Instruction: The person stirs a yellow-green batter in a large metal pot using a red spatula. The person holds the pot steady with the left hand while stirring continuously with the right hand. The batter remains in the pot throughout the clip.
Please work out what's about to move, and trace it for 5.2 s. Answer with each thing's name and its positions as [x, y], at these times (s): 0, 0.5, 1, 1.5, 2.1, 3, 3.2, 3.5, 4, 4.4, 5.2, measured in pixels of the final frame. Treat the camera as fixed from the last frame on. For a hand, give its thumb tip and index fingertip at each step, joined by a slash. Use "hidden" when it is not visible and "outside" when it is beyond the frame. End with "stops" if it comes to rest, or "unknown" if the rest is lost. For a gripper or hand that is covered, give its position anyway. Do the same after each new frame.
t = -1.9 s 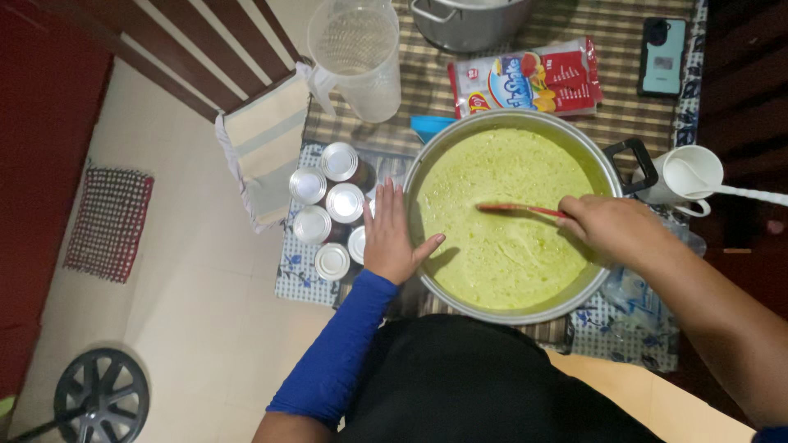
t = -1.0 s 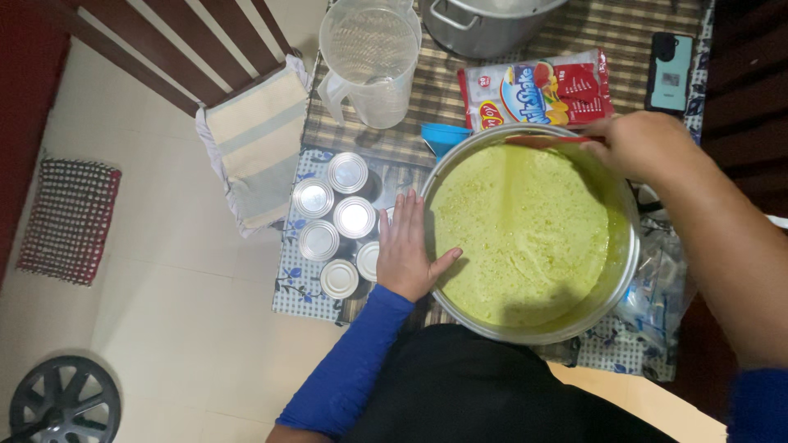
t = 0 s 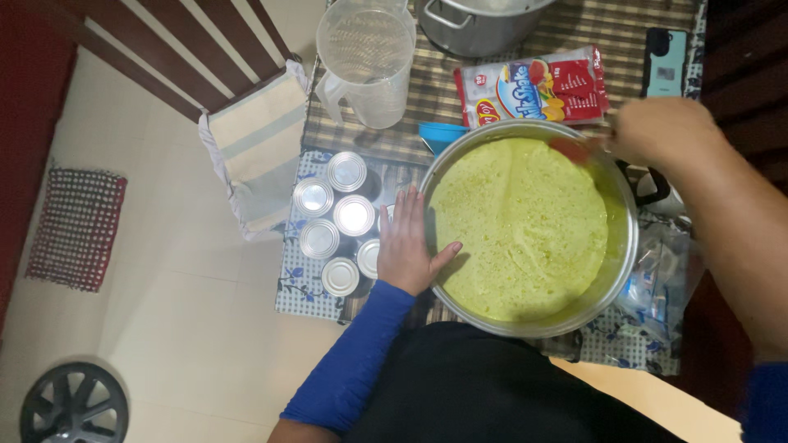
red spatula: [589, 146] [552, 128] [530, 211] [522, 188] [532, 139] [543, 132] [597, 151] [599, 202] [538, 250] [490, 274] [510, 183]
left hand: [459, 244]/[416, 192] [458, 243]/[414, 192] [458, 243]/[415, 192] [457, 243]/[415, 192] [458, 241]/[416, 190] [456, 239]/[415, 190] [456, 239]/[415, 190] [446, 232]/[418, 191] stops
right hand: [603, 149]/[629, 150] [565, 138]/[578, 126] [569, 234]/[566, 225] [548, 206]/[550, 197] [561, 148]/[564, 134] [567, 143]/[569, 131] [617, 160]/[624, 153] [622, 227]/[623, 219] [540, 269]/[540, 259] [498, 291]/[496, 281] [523, 201]/[522, 196]

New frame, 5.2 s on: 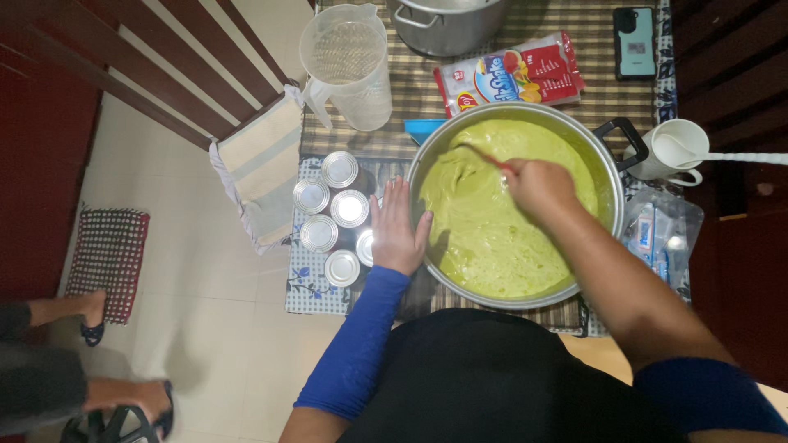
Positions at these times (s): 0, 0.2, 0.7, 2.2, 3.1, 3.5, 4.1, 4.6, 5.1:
red spatula: [490, 160] [525, 150] [586, 241] [562, 197] [461, 239] [529, 252] [550, 174] [529, 183] [495, 233]
right hand: [504, 175]/[504, 171] [541, 165]/[543, 161] [598, 260]/[608, 279] [563, 214]/[566, 204] [469, 256]/[469, 244] [546, 266]/[542, 257] [561, 191]/[559, 181] [530, 200]/[531, 187] [502, 248]/[504, 237]

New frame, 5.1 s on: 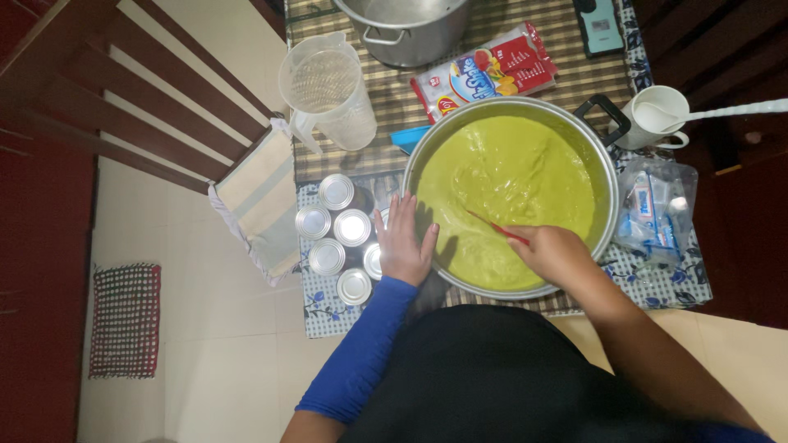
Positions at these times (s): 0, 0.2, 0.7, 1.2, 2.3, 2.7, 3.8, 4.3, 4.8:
red spatula: [500, 229] [511, 221] [533, 200] [534, 198] [577, 266] [600, 246] [590, 144] [611, 178] [557, 119]
right hand: [509, 242]/[509, 231] [532, 240]/[528, 228] [555, 228]/[553, 211] [554, 225]/[554, 209] [596, 277]/[597, 271] [609, 255]/[614, 246] [607, 148]/[612, 143] [623, 176]/[636, 173] [572, 122]/[573, 114]

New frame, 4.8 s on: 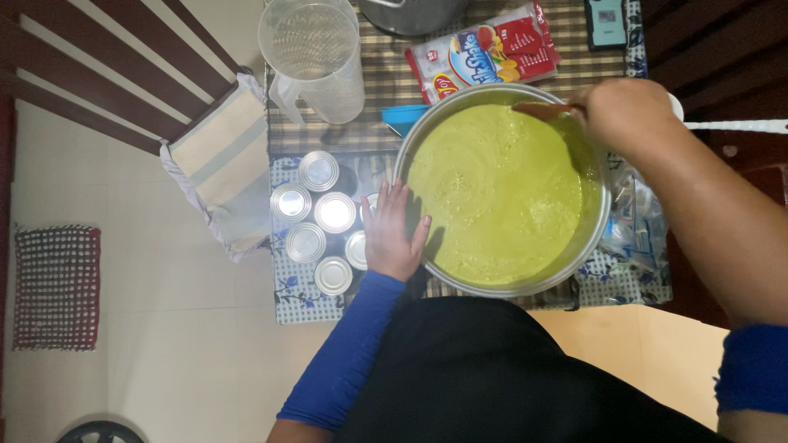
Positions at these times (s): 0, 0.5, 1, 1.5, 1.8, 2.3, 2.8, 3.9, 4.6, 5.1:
red spatula: [557, 111] [605, 155] [523, 98] [582, 120] [503, 97] [600, 162] [603, 179] [605, 212] [586, 119] [603, 215]
right hand: [572, 116]/[573, 108] [624, 151]/[630, 147] [565, 103]/[548, 95] [599, 120]/[609, 119] [540, 106]/[524, 96] [614, 159]/[621, 161] [613, 176]/[621, 177] [619, 221]/[613, 215] [612, 140]/[606, 119] [612, 226]/[627, 235]

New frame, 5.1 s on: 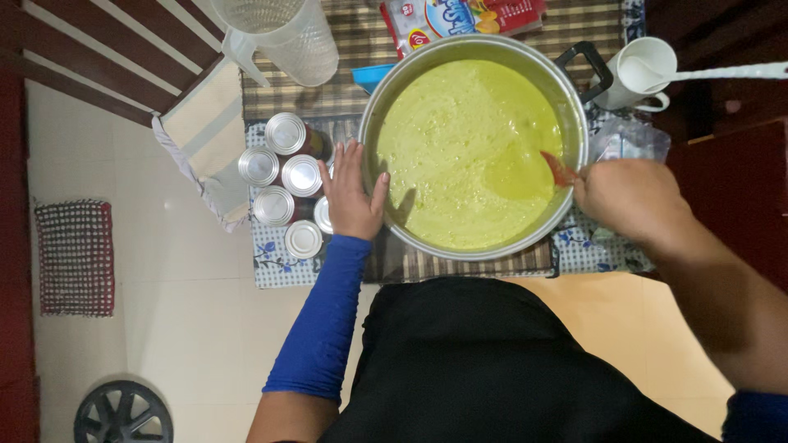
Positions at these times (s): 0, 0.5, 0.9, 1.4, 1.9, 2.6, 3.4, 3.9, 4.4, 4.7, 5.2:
red spatula: [569, 176] [501, 223] [487, 196] [475, 210] [450, 152] [428, 66] [440, 71] [441, 36] [436, 33] [426, 35] [428, 34]
left hand: [385, 174]/[359, 144] [375, 174]/[354, 142] stops
right hand: [576, 187]/[594, 197] [514, 229]/[521, 222] [507, 223]/[513, 207] [498, 228]/[497, 219] [470, 166]/[471, 153] [449, 70]/[445, 58] [469, 79]/[465, 64] [466, 42]/[468, 31] [458, 38]/[452, 20] [448, 38]/[440, 24] [454, 39]/[448, 27]

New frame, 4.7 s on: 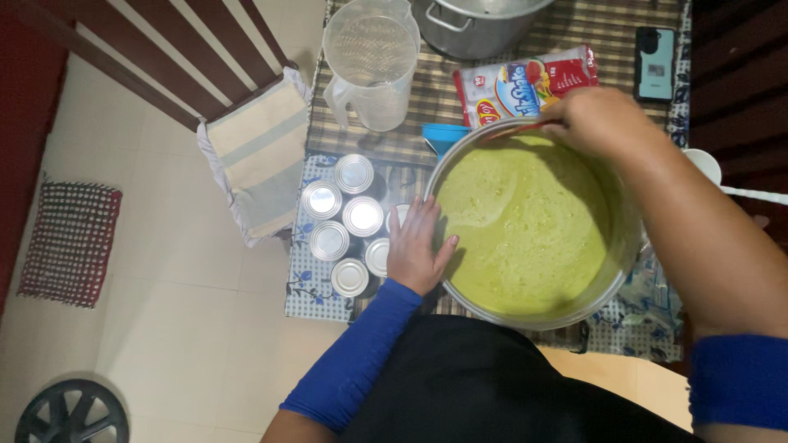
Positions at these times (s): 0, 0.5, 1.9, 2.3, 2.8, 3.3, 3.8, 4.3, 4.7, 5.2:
red spatula: [527, 127] [529, 126] [621, 167] [613, 218] [575, 230] [579, 204] [595, 178] [580, 159] [616, 168] [561, 134]
right hand: [549, 135]/[541, 120] [555, 137]/[548, 124] [637, 170]/[647, 162] [633, 242]/[636, 228] [594, 253]/[598, 240] [596, 225]/[601, 212] [608, 196]/[615, 183] [597, 173]/[601, 163] [632, 182]/[638, 168] [582, 142]/[585, 131]

